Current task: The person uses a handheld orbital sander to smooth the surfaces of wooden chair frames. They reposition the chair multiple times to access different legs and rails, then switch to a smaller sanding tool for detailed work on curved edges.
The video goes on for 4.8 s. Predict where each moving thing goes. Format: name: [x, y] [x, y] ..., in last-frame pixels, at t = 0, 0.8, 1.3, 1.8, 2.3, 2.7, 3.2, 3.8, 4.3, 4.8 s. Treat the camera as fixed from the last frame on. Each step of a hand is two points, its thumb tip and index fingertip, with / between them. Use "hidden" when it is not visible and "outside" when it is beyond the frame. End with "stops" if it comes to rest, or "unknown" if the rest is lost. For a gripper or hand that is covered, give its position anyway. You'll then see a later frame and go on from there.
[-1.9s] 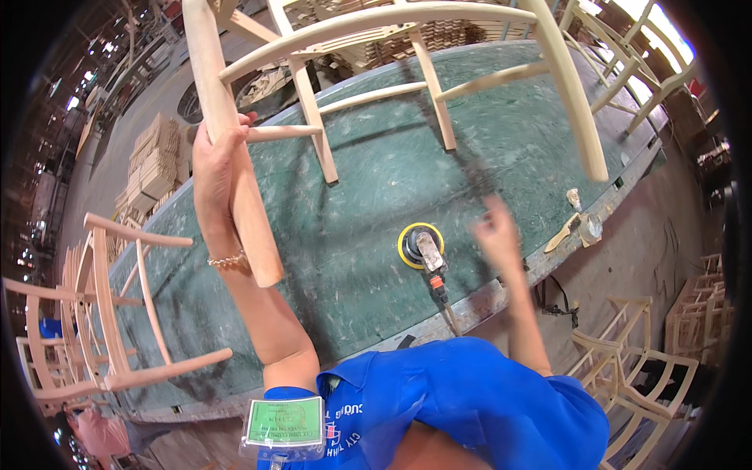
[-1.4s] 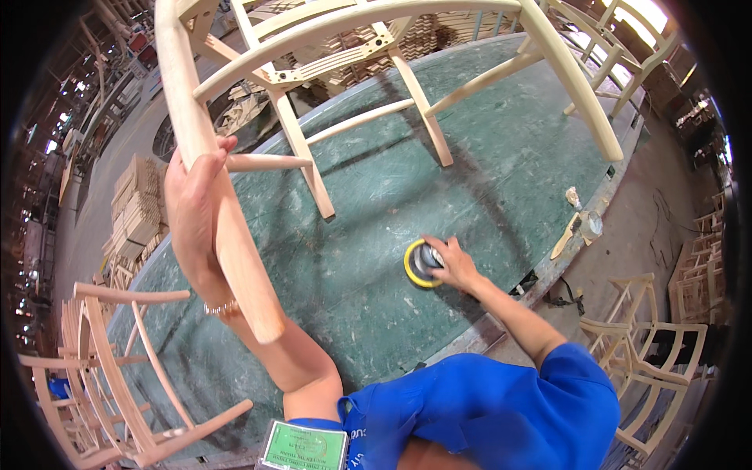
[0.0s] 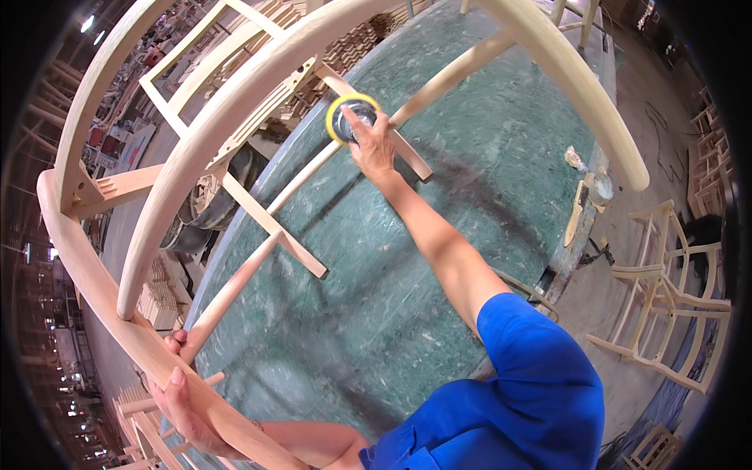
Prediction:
wooden chair frame: [253, 123] [251, 132] [204, 198] [179, 236] [178, 236] [180, 238] [183, 230] [177, 234] [176, 223] [159, 253]
orbital sander with yellow pad: [354, 120] [414, 134] [358, 207] [289, 263] [284, 224] [244, 227] [287, 226] [294, 255] [296, 261] [401, 364]
left hand: [170, 374]/[163, 339] [158, 365]/[156, 331] [155, 341]/[156, 310] [152, 347]/[155, 315] [156, 356]/[161, 324] [160, 363]/[164, 329] [157, 356]/[161, 325] [154, 355]/[155, 324] [164, 363]/[158, 325] [188, 403]/[188, 361]
right hand: [353, 144]/[344, 108] [418, 158]/[403, 128] [382, 208]/[357, 183] [319, 271]/[288, 260] [312, 227]/[284, 215] [275, 225]/[241, 224] [314, 229]/[283, 218] [320, 259]/[294, 239] [323, 264]/[296, 245] [418, 351]/[387, 333]

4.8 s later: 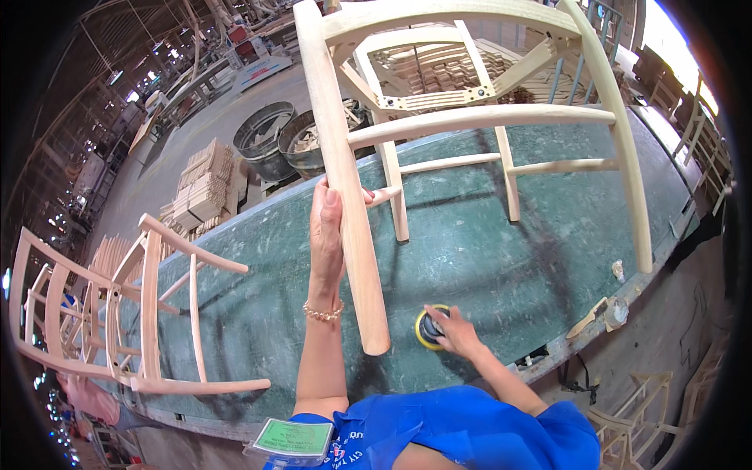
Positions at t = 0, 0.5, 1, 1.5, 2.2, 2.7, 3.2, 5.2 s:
wooden chair frame: [441, 106] [468, 121] [472, 134] [479, 145] [473, 158] [511, 130] [506, 119] [397, 181]
orbital sander with yellow pad: [435, 327] [432, 345] [432, 363] [414, 371] [425, 354] [463, 357] [474, 340] [480, 339]
left hand: [335, 193]/[348, 178] [359, 263]/[367, 242] [343, 316]/[360, 289] [357, 341]/[361, 315] [368, 343]/[355, 324] [390, 329]/[364, 291] [407, 328]/[386, 300] [296, 306]/[266, 293]
right hand: [438, 340]/[428, 308] [433, 354]/[431, 324] [442, 383]/[470, 319] [399, 386]/[447, 311] [430, 369]/[446, 303] [461, 368]/[467, 327] [453, 353]/[461, 318] [536, 323]/[548, 311]

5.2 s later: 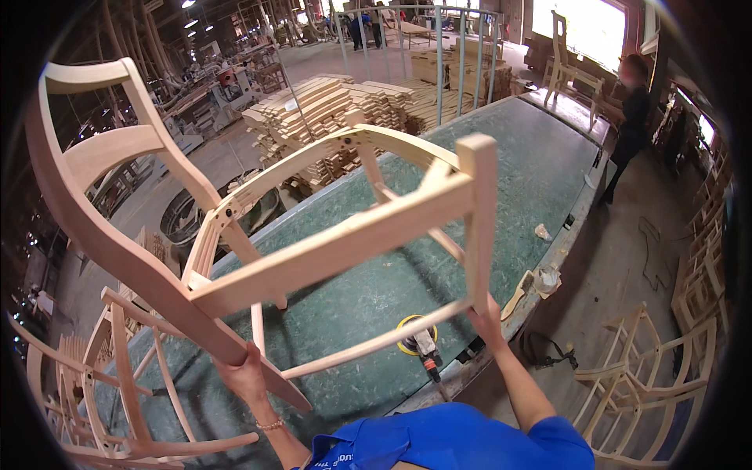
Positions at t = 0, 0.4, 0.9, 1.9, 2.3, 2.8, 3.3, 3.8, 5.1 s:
wooden chair frame: [305, 223] [299, 190] [292, 172] [269, 180] [261, 177] [262, 174] [271, 170] [257, 190] [278, 171]
orbital sander with yellow pad: [417, 336] [417, 336] [424, 332] [395, 120] [407, 137] [374, 143] [421, 173] [386, 107] [377, 383]
left hand: [251, 340]/[224, 335] [222, 311]/[224, 308] [215, 283]/[221, 287] [213, 287]/[218, 290] [211, 293]/[220, 296] [212, 291]/[220, 294] [211, 289]/[223, 296] [218, 288]/[229, 294] [202, 273]/[216, 275]
right hand: [464, 306]/[471, 292] [458, 269]/[467, 260] [429, 332]/[455, 306] [375, 141]/[389, 79] [388, 159]/[410, 94] [357, 172]/[366, 101] [398, 187]/[427, 121] [392, 118]/[411, 58] [386, 388]/[366, 356]

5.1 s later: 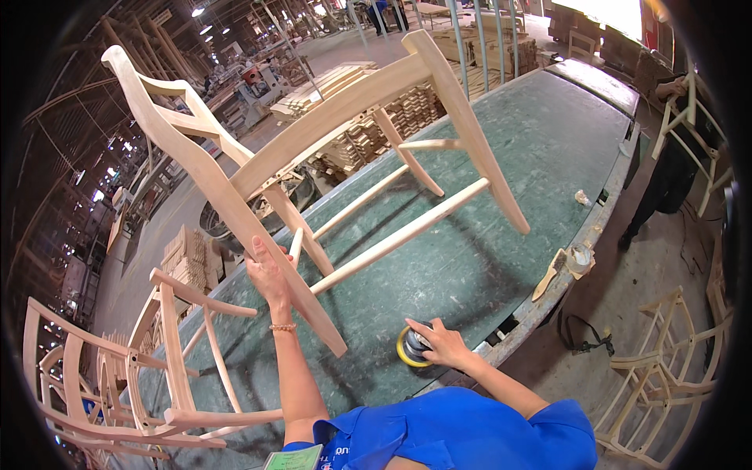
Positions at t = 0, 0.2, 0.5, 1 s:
left hand: [255, 238]/[267, 242] [250, 231]/[263, 239] [244, 216]/[257, 227] [248, 226]/[261, 235]

